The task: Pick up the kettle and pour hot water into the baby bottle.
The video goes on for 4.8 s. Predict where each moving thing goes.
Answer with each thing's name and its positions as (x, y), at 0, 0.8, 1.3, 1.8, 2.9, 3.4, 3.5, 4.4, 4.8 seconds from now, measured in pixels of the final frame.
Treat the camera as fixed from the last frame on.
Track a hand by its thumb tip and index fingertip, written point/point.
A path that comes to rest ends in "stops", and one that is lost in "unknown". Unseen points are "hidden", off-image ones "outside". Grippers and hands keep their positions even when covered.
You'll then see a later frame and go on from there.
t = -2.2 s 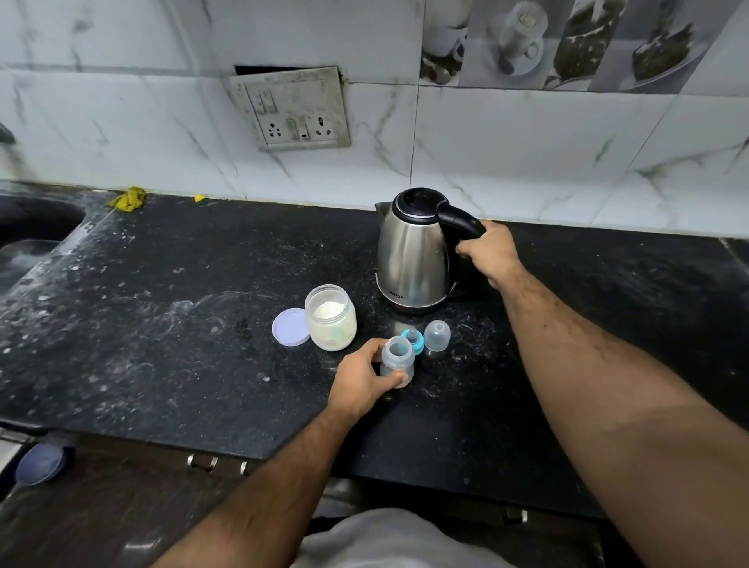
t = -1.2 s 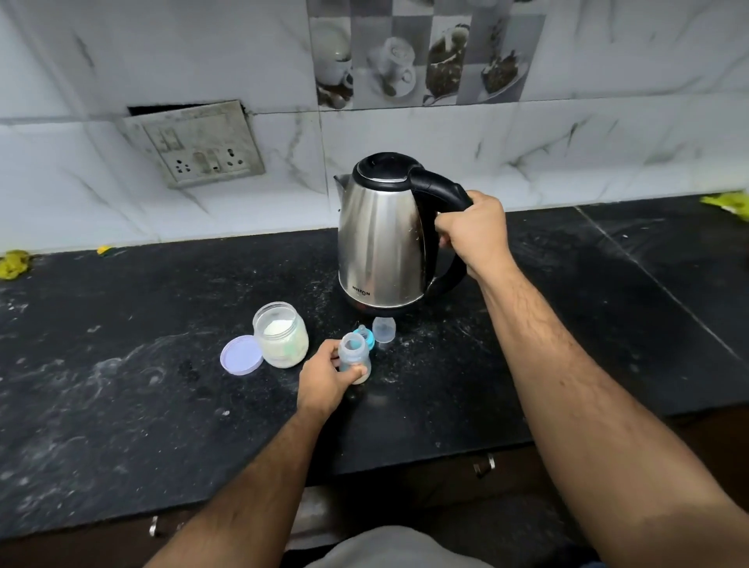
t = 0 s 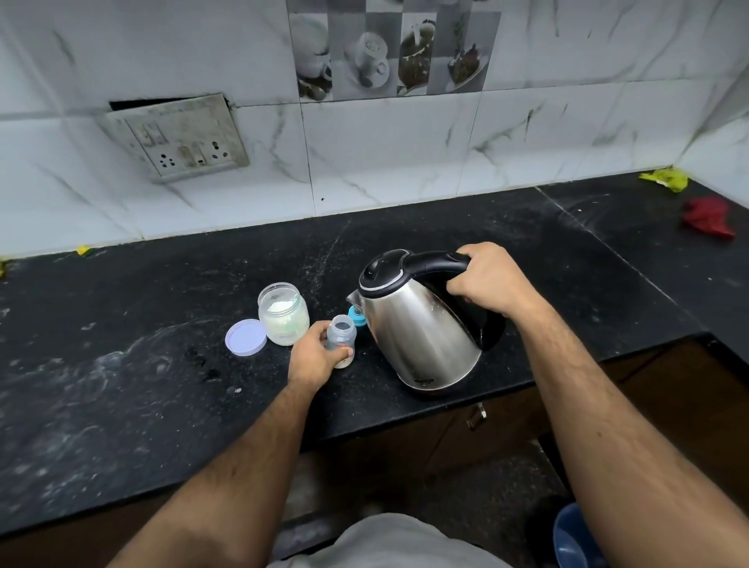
right hand: (455, 288)/(461, 282) (441, 279)/(447, 272) (432, 276)/(437, 271) (431, 271)/(436, 266) (431, 265)/(432, 261) (433, 264)/(434, 259) stops

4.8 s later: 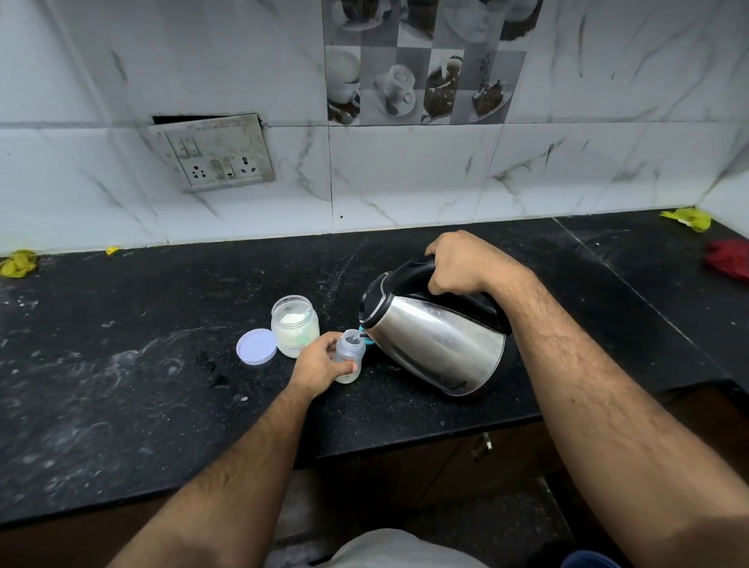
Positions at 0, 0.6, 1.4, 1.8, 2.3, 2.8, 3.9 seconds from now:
steel electric kettle: (434, 334) (433, 333) (428, 335) (420, 332) (404, 274) (371, 240) (356, 255)
right hand: (443, 282)/(442, 280) (442, 281)/(442, 279) (446, 290)/(445, 284) (461, 295)/(460, 289) (452, 263)/(457, 249) (412, 238)/(411, 219) (400, 249)/(390, 231)

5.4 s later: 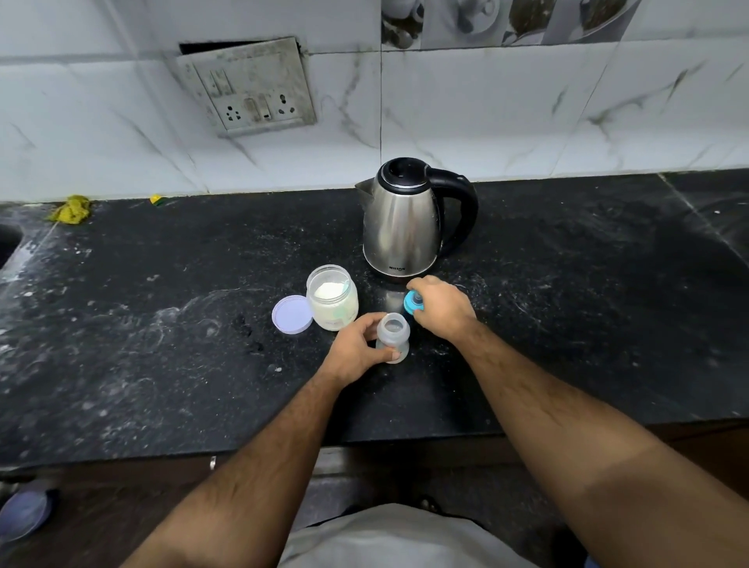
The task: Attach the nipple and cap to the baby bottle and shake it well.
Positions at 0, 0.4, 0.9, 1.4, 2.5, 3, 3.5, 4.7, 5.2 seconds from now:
clear baby bottle: (393, 338) (405, 347) stops
nipple with blue ring: (413, 302) (426, 314) (409, 324) (403, 329) (400, 328) (404, 330) stops
left hand: (397, 358)/(391, 322) (408, 366)/(403, 335) stops
right hand: (419, 310)/(410, 286) (422, 328)/(422, 302) (407, 338)/(399, 318) (399, 337)/(407, 320) (394, 337)/(411, 317) (406, 343)/(399, 327) (399, 340)/(413, 320) (395, 351)/(414, 318) (402, 350)/(394, 309)

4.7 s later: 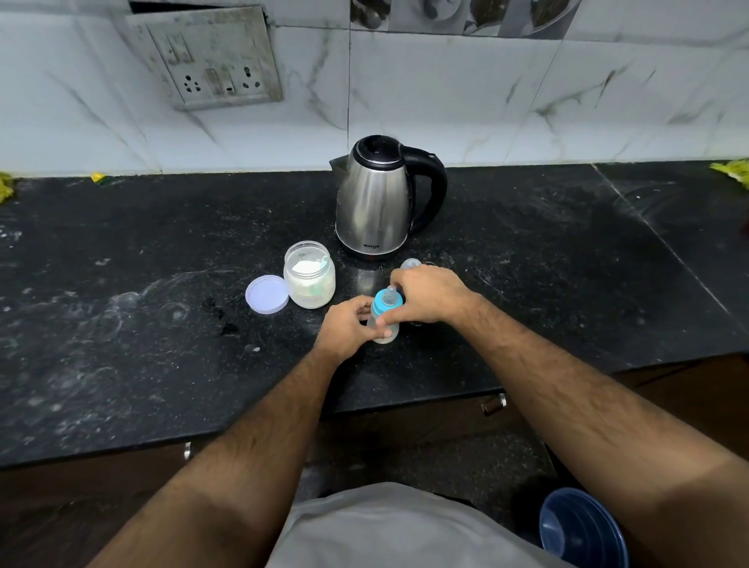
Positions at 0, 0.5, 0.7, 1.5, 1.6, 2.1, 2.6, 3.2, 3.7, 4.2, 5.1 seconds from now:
clear dome bottle cap: (411, 265) (411, 265) (411, 265) (411, 265) (411, 265) (411, 265) (411, 265) (411, 265) (414, 269) (426, 271) (395, 304)
right hand: (380, 322)/(397, 290) (387, 321)/(377, 283) (383, 315)/(387, 294) (387, 320)/(380, 291) (388, 321)/(381, 301) (380, 320)/(381, 295) (378, 317)/(382, 299) (426, 300)/(416, 278) (407, 283)/(417, 258) (420, 278)/(428, 266) (395, 313)/(390, 280)

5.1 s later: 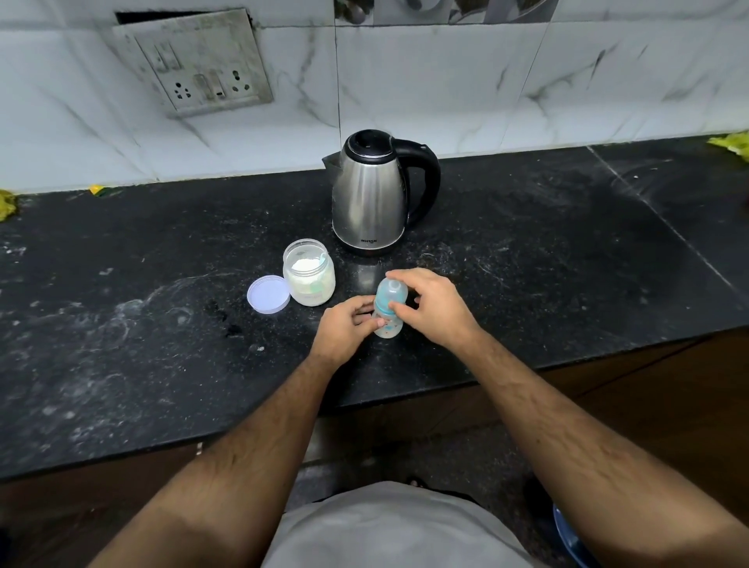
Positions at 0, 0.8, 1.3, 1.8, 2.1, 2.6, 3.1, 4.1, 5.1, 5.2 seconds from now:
clear baby bottle: (389, 320) (388, 317) (393, 314) (444, 288) (447, 283) (460, 266) (431, 289) (442, 272) (433, 277) (434, 274)
nipple with blue ring: (391, 300) (390, 297) (397, 291) (462, 256) (466, 249) (485, 238) (448, 254) (468, 241) (458, 243) (461, 240)
clear dome bottle cap: (392, 293) (392, 290) (403, 282) (475, 243) (480, 236) (501, 227) (462, 238) (485, 229) (473, 230) (477, 229)
left hand: (384, 326)/(379, 302) (383, 327)/(378, 299) (367, 339)/(354, 314) (378, 350)/(350, 316) stops
right hand: (395, 304)/(388, 271) (396, 310)/(391, 266) (388, 316)/(400, 275) (454, 268)/(485, 227) (458, 261)/(484, 222) (473, 247)/(502, 219) (442, 262)/(464, 225) (458, 249)/(483, 222) (446, 252)/(472, 223) (449, 249)/(474, 222)

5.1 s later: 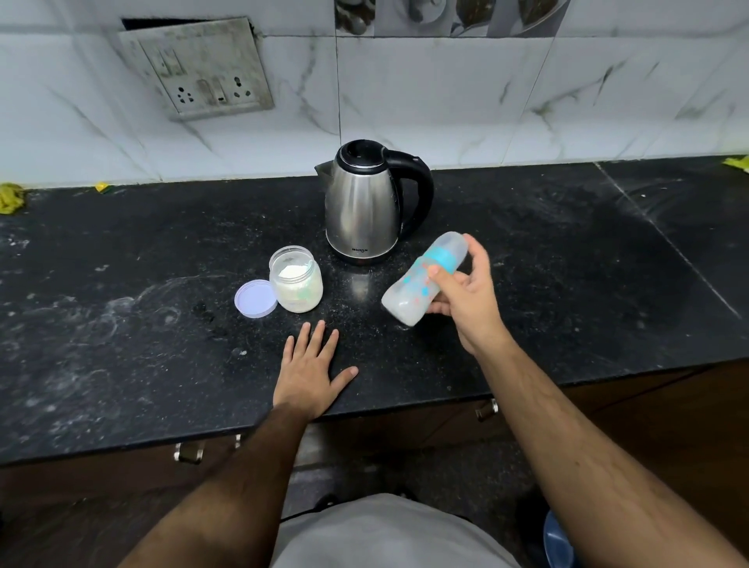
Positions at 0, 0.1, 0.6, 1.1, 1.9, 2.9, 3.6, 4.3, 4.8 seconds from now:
clear baby bottle: (414, 292) (416, 289) (425, 287) (416, 300) (413, 316) (425, 293) (408, 313) (428, 283) (417, 295)
nipple with blue ring: (441, 259) (444, 256) (456, 259) (442, 267) (431, 277) (454, 260) (427, 274) (461, 256) (442, 260)
clear dome bottle cap: (451, 247) (455, 247) (468, 250) (451, 255) (436, 264) (463, 250) (434, 261) (472, 248) (451, 249)
right hand: (428, 267)/(457, 239) (431, 265)/(460, 238) (440, 266)/(475, 244) (430, 274)/(461, 245) (424, 286)/(448, 249) (439, 270)/(465, 242) (419, 284)/(444, 248) (445, 262)/(475, 241) (431, 268)/(459, 239)

